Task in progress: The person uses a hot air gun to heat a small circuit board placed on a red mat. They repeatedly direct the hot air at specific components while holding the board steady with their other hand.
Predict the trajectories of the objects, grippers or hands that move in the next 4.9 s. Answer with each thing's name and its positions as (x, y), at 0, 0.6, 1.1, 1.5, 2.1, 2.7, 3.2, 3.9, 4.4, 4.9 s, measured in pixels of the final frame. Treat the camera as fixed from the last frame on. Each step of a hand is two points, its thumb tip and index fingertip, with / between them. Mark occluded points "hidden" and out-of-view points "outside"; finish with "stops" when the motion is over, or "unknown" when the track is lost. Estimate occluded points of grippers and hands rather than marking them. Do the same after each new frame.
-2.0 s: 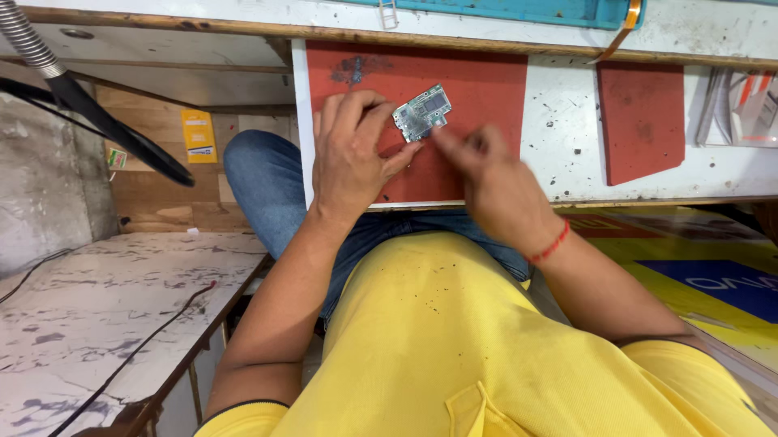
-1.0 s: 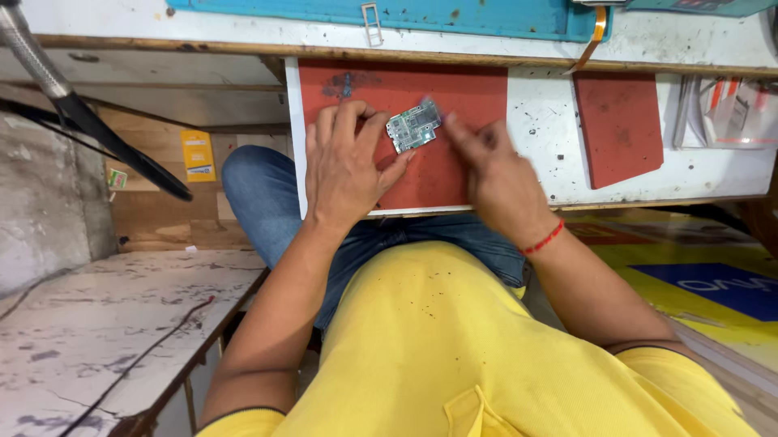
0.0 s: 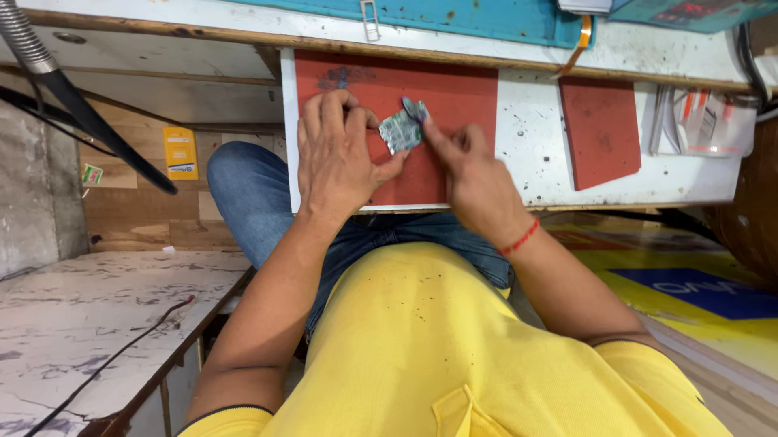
purple toothbrush: (418, 114) (422, 142) (413, 135) (407, 144) (421, 108) (410, 138) (405, 127) (404, 140) (411, 123) (411, 144)
right hand: (460, 169)/(432, 123) (458, 174)/(424, 134) (454, 171)/(421, 132) (450, 178)/(417, 142) (461, 162)/(434, 118) (454, 174)/(422, 137) (450, 169)/(417, 134) (446, 172)/(414, 133) (450, 164)/(422, 128) (452, 171)/(416, 136)

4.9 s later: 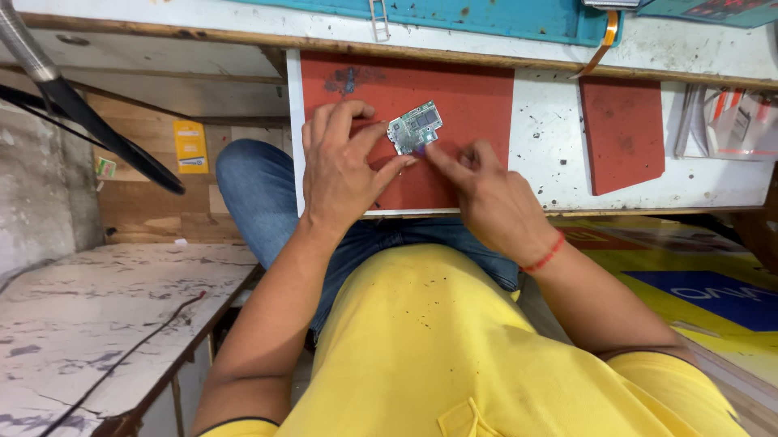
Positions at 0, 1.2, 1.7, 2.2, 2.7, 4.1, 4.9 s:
purple toothbrush: (418, 148) (461, 99) (431, 118) (412, 109) (416, 112) (413, 139) (431, 125)
right hand: (460, 178)/(423, 140) (489, 155)/(473, 109) (468, 158)/(438, 117) (455, 158)/(427, 122) (458, 161)/(430, 125) (455, 175)/(426, 137) (465, 165)/(439, 124)

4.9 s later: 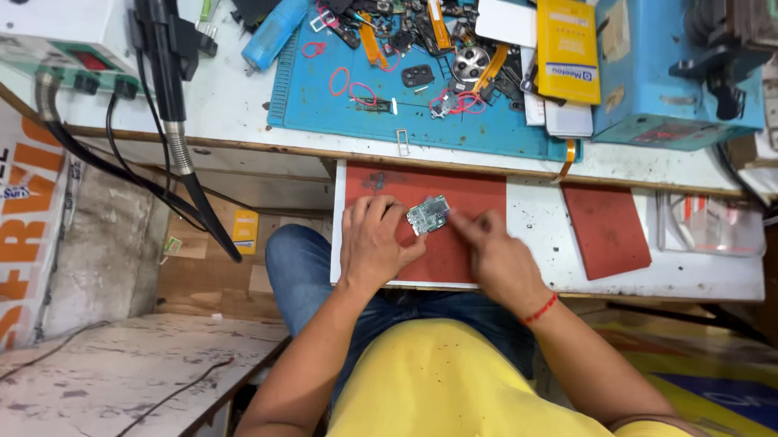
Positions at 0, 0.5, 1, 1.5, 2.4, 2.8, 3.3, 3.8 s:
purple toothbrush: (442, 210) (436, 199) (433, 199) (419, 217) (442, 196) (427, 225) (439, 213) (441, 210)
left hand: (420, 234)/(405, 203) (418, 239)/(402, 212) (420, 235)/(404, 214) (421, 239)/(400, 212) (424, 235)/(404, 219) (423, 235)/(405, 209) stops
right hand: (471, 241)/(449, 209) (475, 241)/(450, 205) (467, 238)/(447, 211) (456, 248)/(427, 220) (470, 231)/(450, 204) (464, 250)/(436, 222) (475, 244)/(448, 213) (477, 250)/(451, 218)

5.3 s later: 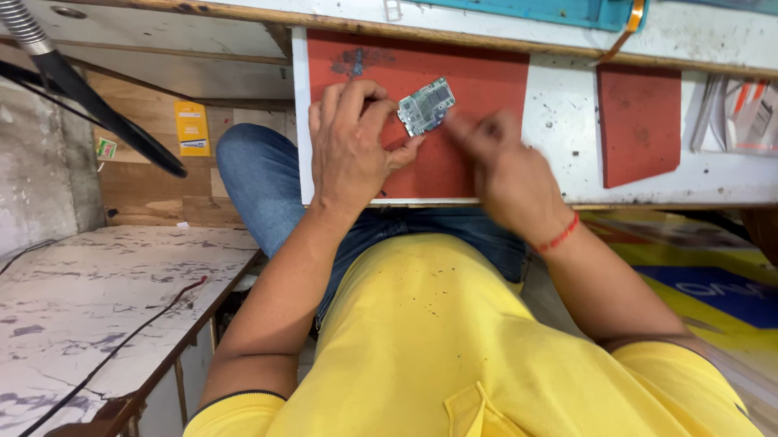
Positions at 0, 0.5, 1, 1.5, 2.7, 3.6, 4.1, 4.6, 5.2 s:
purple toothbrush: (440, 114) (434, 136) (416, 128) (413, 125) (433, 126) (426, 97) (426, 114) (430, 111) (437, 90)
right hand: (484, 160)/(454, 120) (473, 161)/(438, 120) (467, 170)/(435, 136) (463, 165)/(427, 128) (482, 166)/(443, 123) (470, 152)/(443, 107) (474, 159)/(440, 119) (472, 149)/(443, 110) (472, 143)/(450, 102)

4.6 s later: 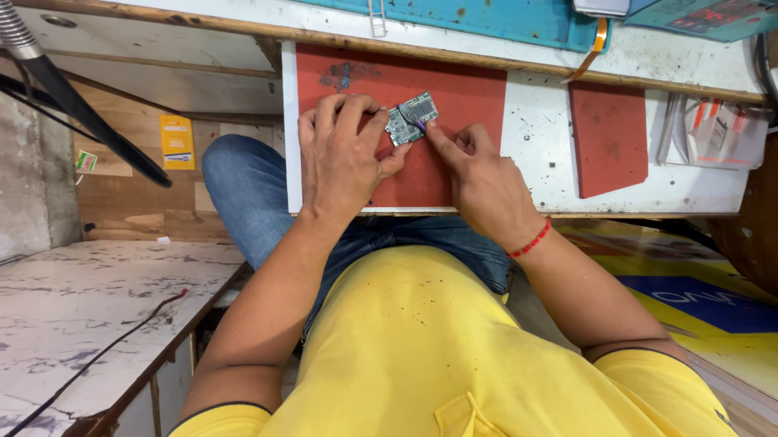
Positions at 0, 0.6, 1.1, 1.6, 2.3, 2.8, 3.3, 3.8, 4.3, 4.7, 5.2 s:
purple toothbrush: (416, 121) (422, 101) (424, 107) (422, 114) (434, 101) (424, 105) (393, 130) (441, 95) (407, 136) (423, 110) (418, 113)
right hand: (456, 159)/(428, 120) (457, 152)/(435, 113) (459, 164)/(434, 119) (462, 164)/(430, 122) (466, 147)/(445, 111) (452, 149)/(435, 112) (437, 164)/(402, 127) (464, 154)/(450, 108) (456, 176)/(419, 132) (459, 172)/(430, 125) (455, 166)/(427, 121)

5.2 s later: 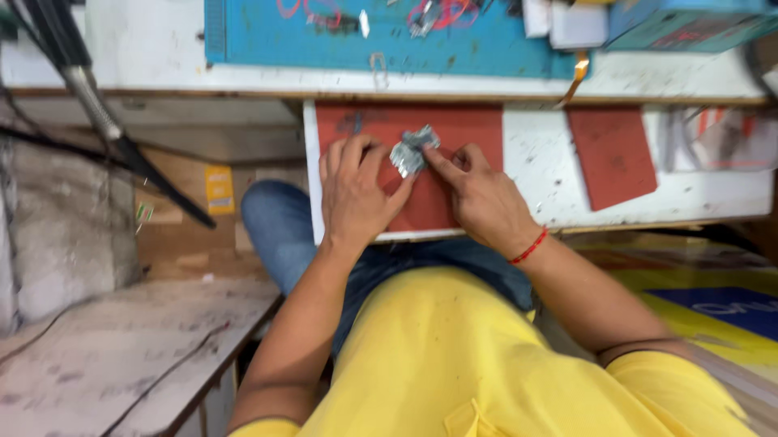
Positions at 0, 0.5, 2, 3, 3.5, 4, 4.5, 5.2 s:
purple toothbrush: (418, 142) (410, 165) (422, 135) (417, 146) (427, 151) (419, 140) (431, 147) (423, 139)

